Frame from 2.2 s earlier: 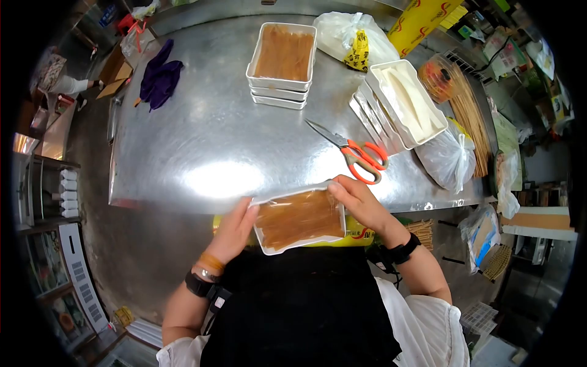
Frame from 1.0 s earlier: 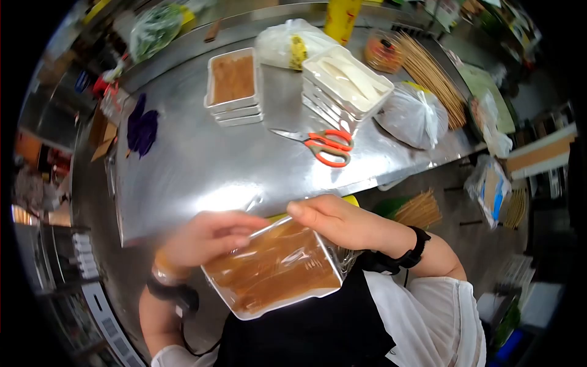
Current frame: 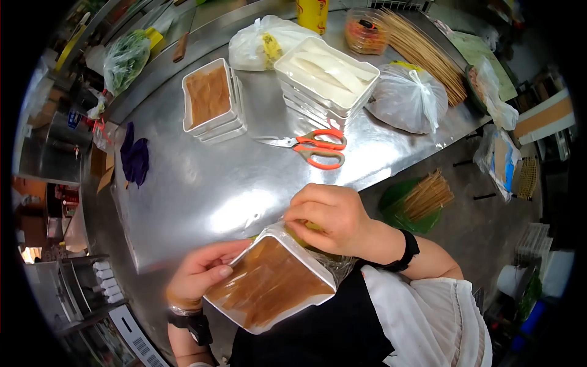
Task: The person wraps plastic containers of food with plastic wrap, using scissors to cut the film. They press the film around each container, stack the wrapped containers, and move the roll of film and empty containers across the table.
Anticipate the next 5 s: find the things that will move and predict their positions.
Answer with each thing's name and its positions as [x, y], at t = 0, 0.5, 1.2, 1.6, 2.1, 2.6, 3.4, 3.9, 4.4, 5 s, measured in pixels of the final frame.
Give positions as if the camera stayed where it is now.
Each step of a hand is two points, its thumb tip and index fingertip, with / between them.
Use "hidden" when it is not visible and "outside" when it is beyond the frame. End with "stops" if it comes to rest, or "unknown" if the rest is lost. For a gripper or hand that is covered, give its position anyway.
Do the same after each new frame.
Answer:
white tray of brown noodles: [270, 282] [266, 283] [267, 282] [262, 284] [258, 293] [254, 295] [262, 290] [259, 290] [261, 287] [262, 283]
right hand: [294, 223]/[293, 216] [309, 191]/[305, 183] [289, 202]/[284, 199] [281, 221]/[272, 227] [271, 228]/[273, 227] [277, 219]/[275, 221] [278, 232]/[271, 235] [262, 233]/[258, 230] [277, 170]/[278, 161] [306, 208]/[307, 222]

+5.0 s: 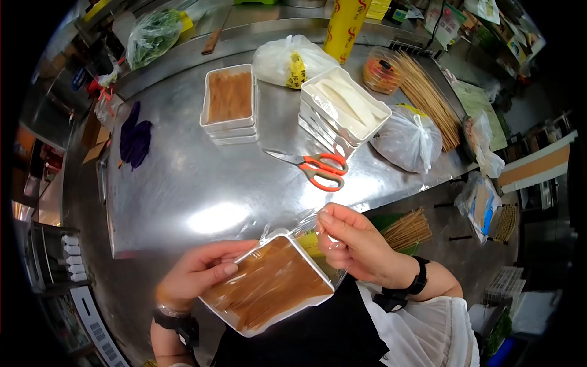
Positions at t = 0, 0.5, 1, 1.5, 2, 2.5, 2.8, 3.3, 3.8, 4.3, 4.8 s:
white tray of brown noodles: [267, 284] [263, 285] [267, 287] [263, 292] [267, 291] [257, 291] [261, 294] [268, 271] stops
left hand: [238, 266]/[253, 243] [235, 267]/[250, 244] [237, 270]/[251, 247] [245, 274]/[270, 234] [257, 273]/[281, 240] [251, 262]/[263, 215] [257, 258]/[269, 212] [194, 268]/[184, 255] [200, 262]/[195, 257] [194, 253]/[191, 242] [193, 252]/[208, 252]
right hand: [325, 219]/[323, 231] [313, 212]/[313, 223] [295, 215]/[298, 213] [261, 257]/[244, 265] [268, 258]/[252, 268] [277, 239]/[277, 230] [259, 255]/[261, 247] [277, 233]/[273, 229] [275, 234]/[271, 231] stops

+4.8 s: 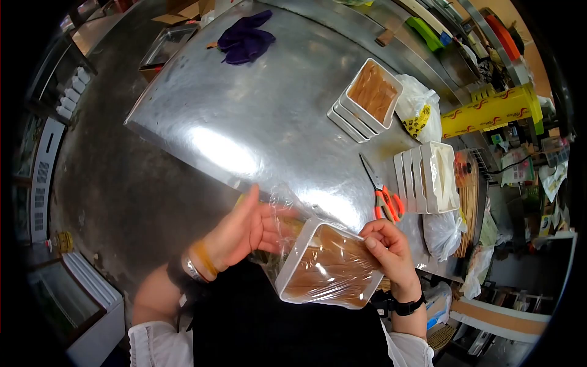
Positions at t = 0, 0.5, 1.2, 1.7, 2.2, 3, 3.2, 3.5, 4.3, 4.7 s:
white tray of brown noodles: [330, 265] [330, 266] [320, 267] [329, 263] [331, 269] [375, 195] [375, 197] [380, 194] [398, 159] [343, 127]
orange-handled scissors: [382, 192] [382, 192] [382, 192] [382, 192] [380, 192] [396, 281] [375, 273] [350, 269] [262, 214] [328, 190]
left hand: [279, 205]/[293, 215] [260, 202]/[260, 210] [341, 243]/[341, 238] [309, 228]/[319, 198] [300, 233]/[310, 229] [360, 141]/[365, 152] [359, 140]/[366, 153] [361, 138]/[367, 151] [351, 89]/[370, 112] [296, 79]/[327, 94]
right hand: [366, 241]/[364, 237] [363, 243]/[362, 238] [357, 241]/[353, 238] [358, 236]/[354, 235] [399, 214]/[404, 203] [403, 301]/[419, 279] [388, 293]/[397, 272] [361, 295]/[372, 269] [274, 235]/[284, 210] [352, 216]/[354, 193]

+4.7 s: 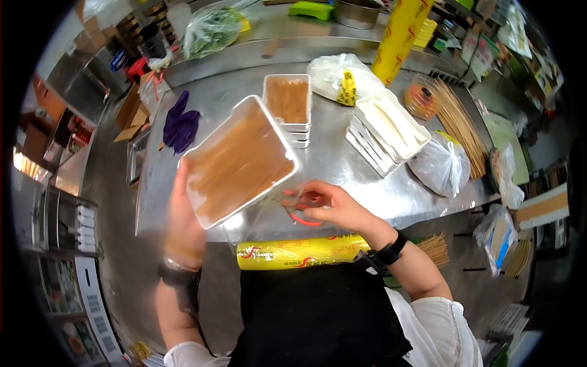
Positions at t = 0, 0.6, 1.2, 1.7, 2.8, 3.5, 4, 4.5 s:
white tray of brown noodles: [240, 161] [237, 182] [270, 283] [269, 250] [317, 209] [353, 222] [352, 283] [349, 279]
orange-handled scissors: [298, 202] [286, 197] stops
left hand: [185, 159]/[215, 149] [189, 176]/[217, 165] [221, 237]/[236, 236] [216, 220]/[229, 218] [242, 198]/[264, 189] [268, 235]/[271, 229] [298, 247]/[302, 250] [322, 219]/[324, 211]
right hand: [303, 217]/[295, 198] [330, 187]/[322, 187] [314, 247]/[315, 241] [314, 194]/[308, 206] [341, 174]/[349, 197] [365, 185]/[355, 195] [348, 234]/[341, 240] [344, 230]/[342, 239]

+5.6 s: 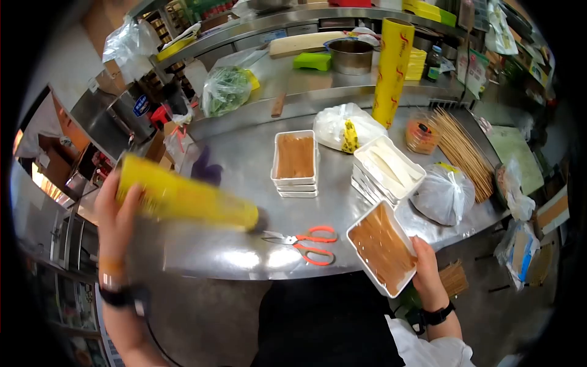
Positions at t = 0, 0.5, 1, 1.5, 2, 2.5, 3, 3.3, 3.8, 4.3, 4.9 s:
white tray of brown noodles: [382, 249] [398, 258] [377, 248] [365, 236] [289, 144] [292, 147] [293, 149] [293, 148] [292, 151] [291, 140] [359, 186]
white tray of brown noodles: [294, 157] [294, 157] [294, 157] [294, 157] [294, 157] [294, 157] [294, 157] [295, 181] [296, 185] [294, 172] [338, 202]
orange-handled scissors: [299, 241] [299, 241] [299, 241] [234, 204] [221, 182] stops
yellow roll of plastic wrap: [188, 195] [227, 107] [227, 112] stops
left hand: [136, 187]/[133, 175] [216, 78]/[210, 68] [257, 183]/[259, 159] [227, 221]/[224, 214] [265, 149]/[268, 140] [270, 144]/[273, 141] [272, 146]/[277, 144] [270, 146]/[281, 145] [270, 151]/[281, 149] [269, 134]/[280, 135] [286, 192]/[286, 183]
right hand: [417, 238]/[403, 243] [428, 246]/[421, 247] [411, 233]/[401, 239] [396, 224]/[383, 227] [312, 153]/[314, 147] [306, 154]/[313, 149] [309, 156]/[317, 153] [307, 153]/[307, 151] [308, 156]/[309, 152] [306, 142]/[306, 142] [379, 194]/[361, 193]

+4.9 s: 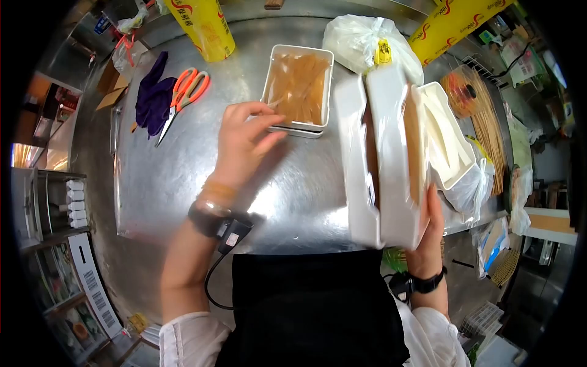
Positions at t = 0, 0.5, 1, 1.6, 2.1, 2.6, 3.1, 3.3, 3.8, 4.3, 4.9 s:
white tray of brown noodles: [404, 156] [369, 216] [367, 217] [366, 218] [366, 198] [372, 189] [375, 190] [374, 191] [358, 190] [347, 173] [347, 173]
white tray of brown noodles: [360, 163] [334, 228] [333, 230] [333, 231] [334, 210] [342, 201] [344, 202] [341, 201] [324, 198] [310, 183] [310, 183]
white tray of brown noodles: [298, 88] [298, 88] [301, 86] [298, 82] [249, 214] [239, 223] [237, 220] [243, 219] [229, 221] [204, 201] [180, 207]
left hand: [278, 134]/[280, 119] [286, 129]/[291, 119] [284, 127]/[285, 114] [263, 83]/[267, 84] [214, 191]/[222, 187] [195, 232]/[192, 226] [204, 232]/[200, 225] [207, 229]/[198, 216] [192, 219]/[192, 216] [166, 193]/[168, 187] unknown
right hand: [434, 186]/[401, 165] [406, 230]/[389, 210] unknown

